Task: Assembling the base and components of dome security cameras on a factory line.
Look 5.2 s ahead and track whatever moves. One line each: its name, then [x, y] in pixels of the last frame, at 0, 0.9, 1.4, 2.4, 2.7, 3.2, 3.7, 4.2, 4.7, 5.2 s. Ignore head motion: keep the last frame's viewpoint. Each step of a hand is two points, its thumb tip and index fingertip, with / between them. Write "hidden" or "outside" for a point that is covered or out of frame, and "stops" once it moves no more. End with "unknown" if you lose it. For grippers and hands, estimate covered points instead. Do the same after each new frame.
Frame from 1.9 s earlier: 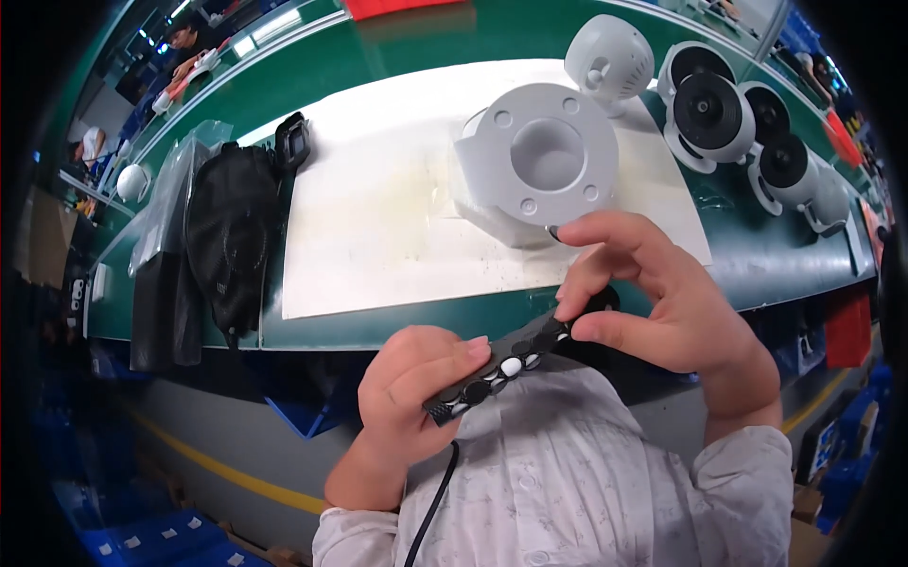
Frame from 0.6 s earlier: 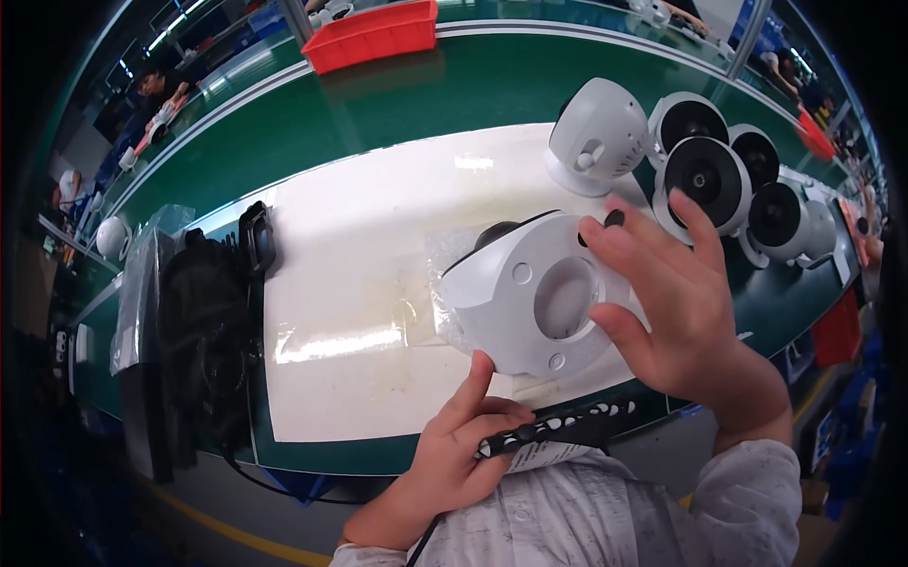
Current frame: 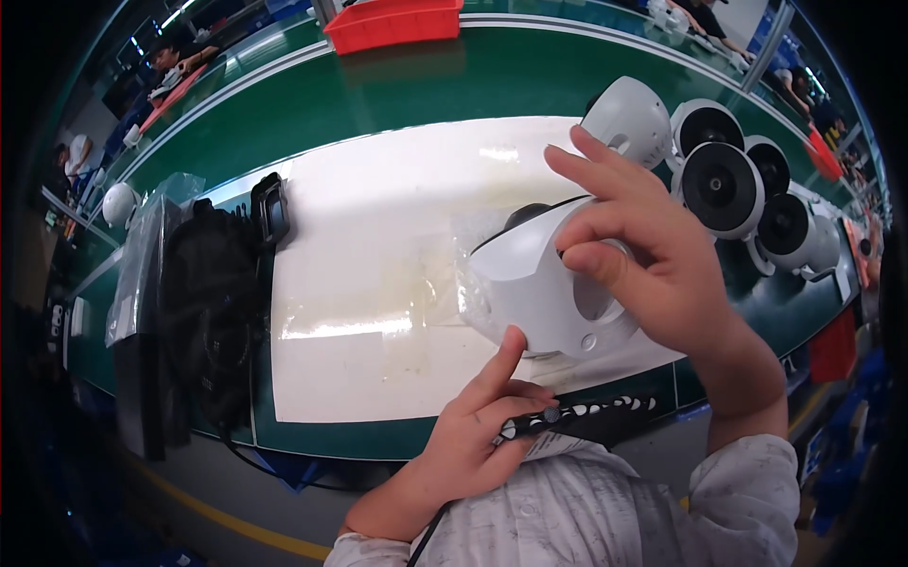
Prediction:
white dome camera with ring base: [550, 278] [565, 276] [565, 276] [562, 273] [558, 274] [561, 270] [572, 259] [467, 51] [474, 68] [474, 68]
black sheet of adhesive rubber pads: [579, 420] [539, 443] [532, 438] [583, 403] [584, 401] [569, 407] [586, 405] [475, 422] [481, 422] [543, 425]
left hand: [533, 425]/[543, 408] [498, 448]/[519, 422] [509, 443]/[523, 427] [521, 419]/[537, 396] [528, 412]/[535, 396] [534, 409]/[536, 398] [537, 412]/[538, 402] [434, 432]/[423, 414] [440, 435]/[428, 418] [496, 435]/[485, 421]
right hand: [584, 265]/[576, 253] [604, 432]/[595, 432] [591, 451]/[583, 445] [655, 315]/[672, 233] [652, 345]/[667, 305] [610, 357]/[602, 340] [655, 278]/[646, 240] [458, 100]/[457, 97] [554, 188]/[543, 181] [613, 188]/[613, 153]

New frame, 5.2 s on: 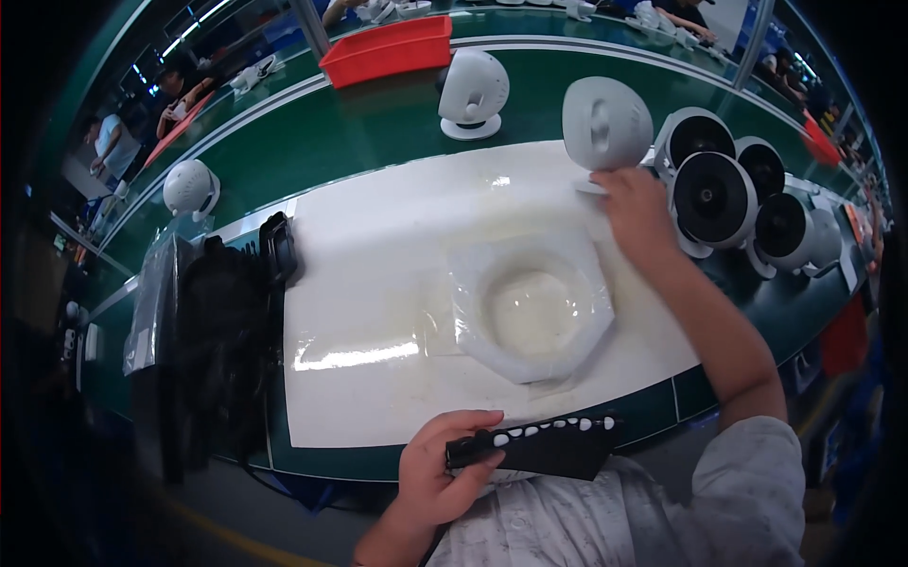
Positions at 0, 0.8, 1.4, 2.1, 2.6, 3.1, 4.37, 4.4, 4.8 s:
white dome camera with ring base: [607, 130] [569, 259] [551, 289] [551, 289] [551, 289] [554, 295] [553, 303] [550, 303] [539, 307]
black sheet of adhesive rubber pads: [539, 445] [526, 440] [530, 443] [537, 440] [534, 435] [573, 431] [586, 416] [583, 417] [578, 420]
left hand: [495, 456]/[484, 443] [477, 455]/[465, 443] [497, 463]/[482, 444] [505, 457]/[495, 452] [511, 454]/[498, 460] [528, 449]/[538, 421] [537, 447]/[552, 415] stops
right hand: [602, 209]/[599, 174] [637, 236]/[608, 211] [591, 443]/[606, 393] [609, 411]/[616, 412] [584, 451]/[592, 459] [632, 248]/[682, 128] [593, 296]/[608, 179] [583, 298]/[585, 190] [591, 306]/[552, 275]

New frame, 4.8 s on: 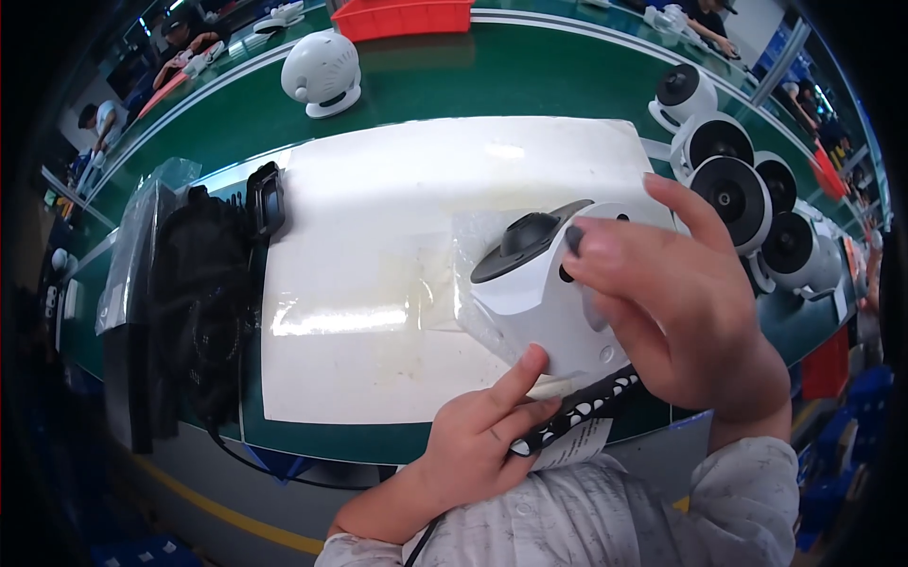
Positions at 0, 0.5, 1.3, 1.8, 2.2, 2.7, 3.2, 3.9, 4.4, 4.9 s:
white dome camera with ring base: [559, 286] [567, 281] [567, 271] [564, 276] [567, 275] [589, 60] [620, 75] stops
white dome camera with ring base: [322, 72] [322, 72] [322, 72] [322, 72] [322, 72] [322, 72] [463, 30] [580, 272] [571, 267] [571, 267]
black sheet of adhesive rubber pads: [579, 412] [579, 403] [561, 419] [571, 404] [581, 401] [519, 414] [527, 423] [548, 418] [547, 431] [544, 425]
left hand: [531, 435]/[550, 403] [524, 428]/[539, 401] [521, 426]/[551, 400] [522, 424]/[545, 390] [525, 422]/[546, 393] [483, 435]/[477, 410] [484, 446]/[486, 421] [502, 435]/[499, 423] [504, 444]/[495, 433] [504, 446]/[485, 436]
right hand: [622, 293]/[598, 251] [663, 313]/[660, 300] [581, 436]/[585, 425] [627, 365]/[628, 352] [660, 296]/[649, 262] [577, 99]/[576, 95] [460, 115]/[464, 93] [644, 236]/[621, 224] [596, 427]/[627, 379] [611, 421]/[633, 375]

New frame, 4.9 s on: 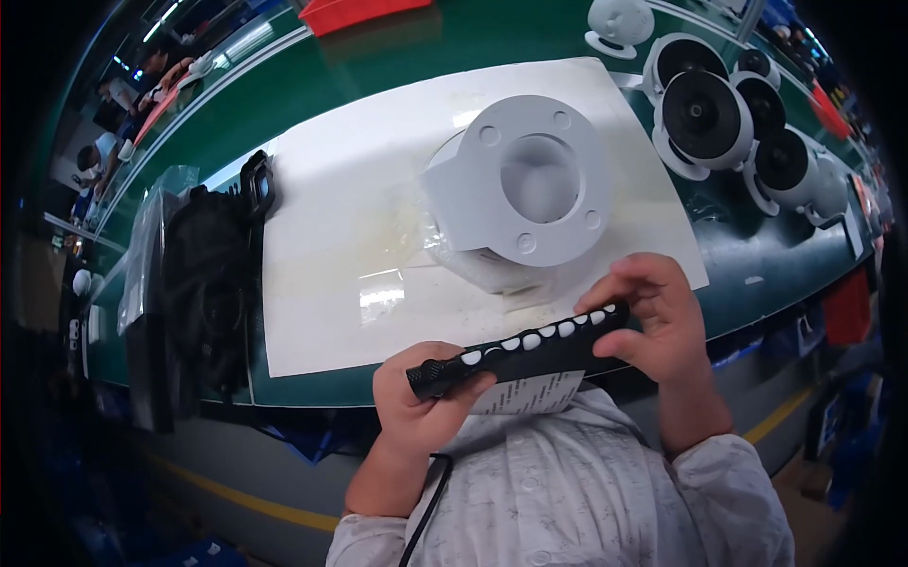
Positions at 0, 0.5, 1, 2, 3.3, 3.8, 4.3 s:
white dome camera with ring base: [518, 184] [518, 184] [518, 184] [518, 184] [512, 208] stops
black sheet of adhesive rubber pads: [522, 353] [522, 374] [514, 368] [527, 359] [563, 331] stops
left hand: [487, 380]/[467, 371] [503, 381]/[497, 365] [506, 384]/[506, 361] [516, 376]/[525, 345] [509, 363]/[516, 331] stops
right hand: [592, 343]/[610, 291] [550, 384]/[547, 382] [540, 405]/[543, 403] [567, 418]/[517, 371] [521, 153]/[484, 78] [542, 181]/[506, 104] [560, 175]/[518, 99]

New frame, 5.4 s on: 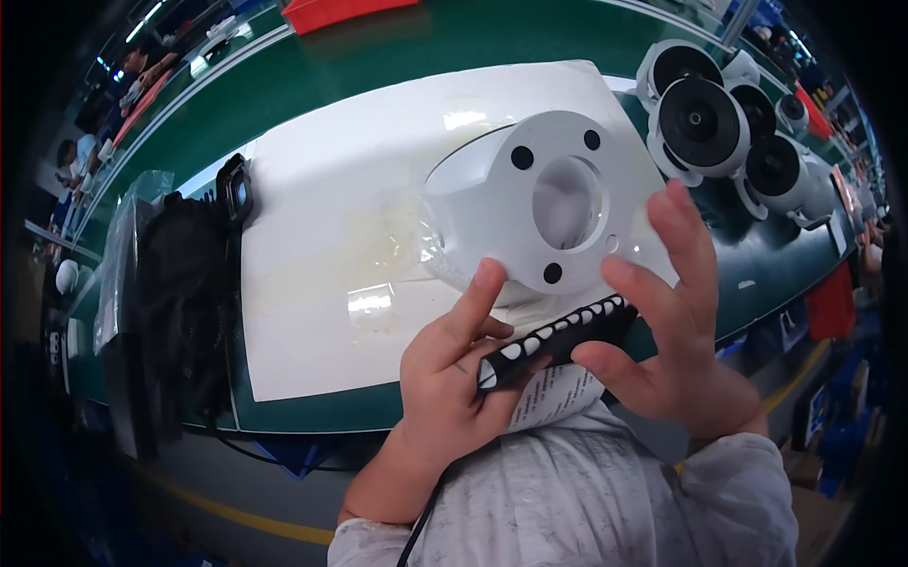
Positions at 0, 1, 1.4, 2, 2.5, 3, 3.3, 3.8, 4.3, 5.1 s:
white dome camera with ring base: [529, 203] [558, 194] [566, 186] [553, 166] [520, 6] [702, 31] stops
white dome camera with ring base: [698, 129] [698, 129] [698, 129] [698, 129] [698, 129] [698, 129] [713, 129] [689, 168] [527, 220] [527, 220]
black sheet of adhesive rubber pads: [558, 344] [565, 338] [562, 339] [566, 350] [523, 379] [515, 372] [515, 369] [513, 366] [511, 371] [506, 377]
left hand: [534, 356]/[513, 342] [533, 351]/[513, 339] [529, 351]/[511, 323] [533, 369]/[514, 354] [490, 398]/[475, 328] [478, 394]/[479, 355] [481, 389]/[475, 349] [477, 382]/[475, 344] [475, 385]/[471, 349] [474, 400]/[461, 389]
right hand: [577, 352]/[589, 283] [629, 249]/[631, 238] [633, 275]/[638, 238] [627, 173]/[597, 161] [519, 48]/[518, 47] [649, 203]/[647, 173] [686, 205]/[694, 173] [739, 155]/[732, 143] [631, 236]/[620, 177] [602, 347]/[606, 313]

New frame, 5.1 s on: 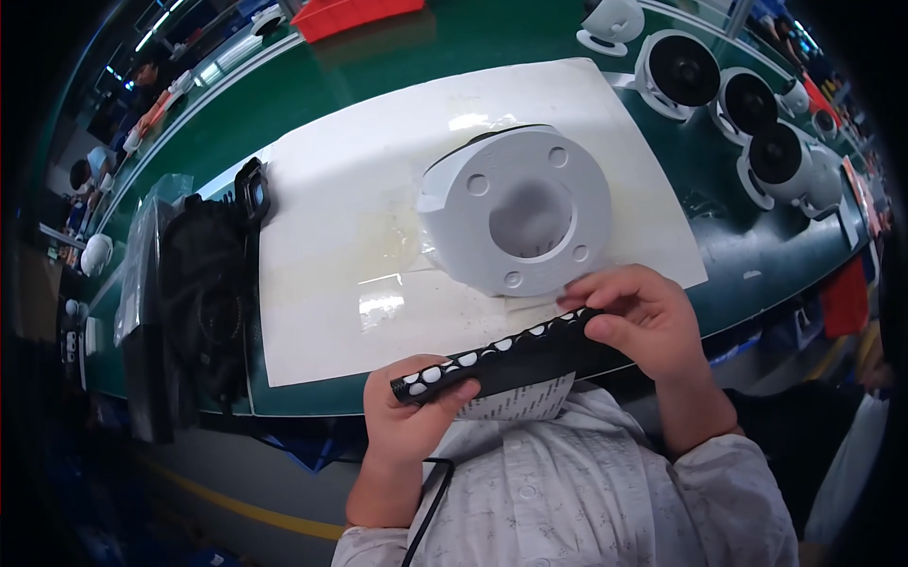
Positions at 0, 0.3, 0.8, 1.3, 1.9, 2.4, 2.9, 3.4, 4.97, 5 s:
white dome camera with ring base: [515, 211] [515, 211] [515, 211] [515, 211] [515, 211] [517, 209] [524, 207] [520, 193] [519, 202] [519, 202]
black sheet of adhesive rubber pads: [499, 361] [498, 365] [502, 362] [511, 364] [508, 356] [543, 350] [555, 357] stops
left hand: [471, 384]/[458, 374] [477, 383]/[466, 377] [485, 382]/[474, 374] [489, 377]/[479, 360] [493, 368]/[481, 344] [511, 371]/[504, 336] [528, 377]/[521, 346] [528, 369]/[520, 337] [533, 368]/[516, 327] [533, 367]/[516, 327]
right hand: [593, 332]/[595, 299] [579, 334]/[593, 311] [561, 358]/[553, 344] [579, 312]/[568, 287] [570, 343]/[575, 327] [624, 210]/[640, 90] [614, 148]/[600, 19] [597, 140]/[599, 26] [586, 242]/[589, 233] [582, 248]/[586, 242]

